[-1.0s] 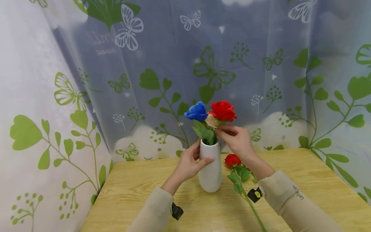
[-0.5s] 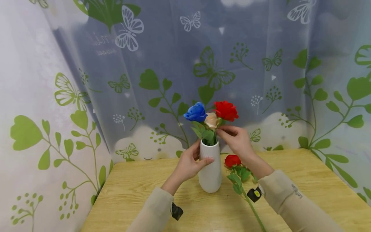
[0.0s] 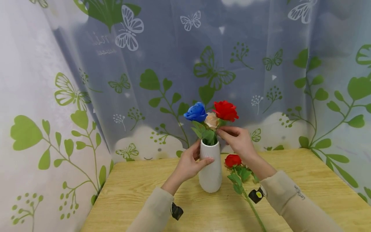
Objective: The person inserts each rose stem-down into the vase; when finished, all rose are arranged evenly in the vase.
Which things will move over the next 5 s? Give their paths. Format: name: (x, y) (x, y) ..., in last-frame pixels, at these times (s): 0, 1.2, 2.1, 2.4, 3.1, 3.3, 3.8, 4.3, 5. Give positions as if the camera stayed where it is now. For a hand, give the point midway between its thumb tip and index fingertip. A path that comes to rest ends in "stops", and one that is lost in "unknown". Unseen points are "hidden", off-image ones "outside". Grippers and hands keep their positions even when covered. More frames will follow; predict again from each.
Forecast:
white rose: hidden (251, 161) (251, 161) (251, 161) (251, 161) (252, 161) (250, 158) (251, 139) (291, 115)
right hand: (216, 129) (257, 152) (269, 176) (269, 181) (266, 184) (266, 185) (263, 181) (258, 166) (261, 143)

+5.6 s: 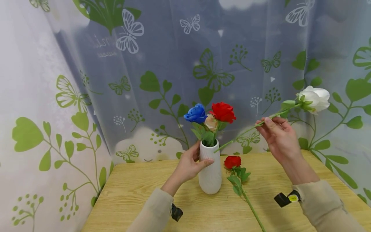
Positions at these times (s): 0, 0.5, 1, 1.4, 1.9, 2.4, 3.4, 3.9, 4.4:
white rose: (313, 100) (310, 93) (280, 89) (257, 96) (243, 100) (243, 105) (233, 110) (229, 117) (231, 118)
right hand: (264, 120) (256, 116) (235, 122) (223, 132) (217, 136) (216, 138) (216, 136) (214, 140) (220, 141)

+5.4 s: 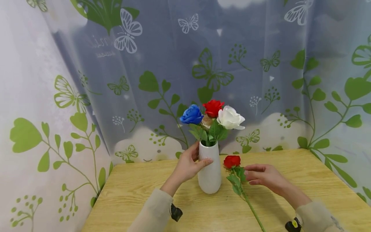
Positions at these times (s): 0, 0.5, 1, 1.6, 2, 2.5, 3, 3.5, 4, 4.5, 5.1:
red rose: (232, 162) (232, 162) (230, 163) (230, 163) (230, 163) (232, 159) (229, 161) (235, 145) (269, 120) (292, 98) (324, 92)
right hand: (242, 167) (245, 180) (243, 183) (239, 189) (240, 191) (243, 186) (239, 187) (240, 176) (249, 151) (258, 132) (259, 120)

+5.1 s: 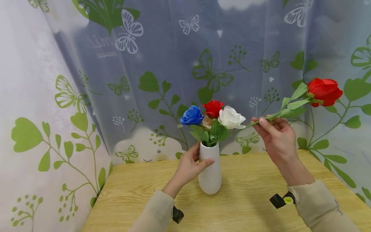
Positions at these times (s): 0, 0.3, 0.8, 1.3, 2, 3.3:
red rose: (323, 92) (308, 79) (277, 74) (272, 75) (222, 95) (217, 96)
right hand: (259, 120) (249, 121) (232, 126) (225, 125) (213, 140) (211, 136)

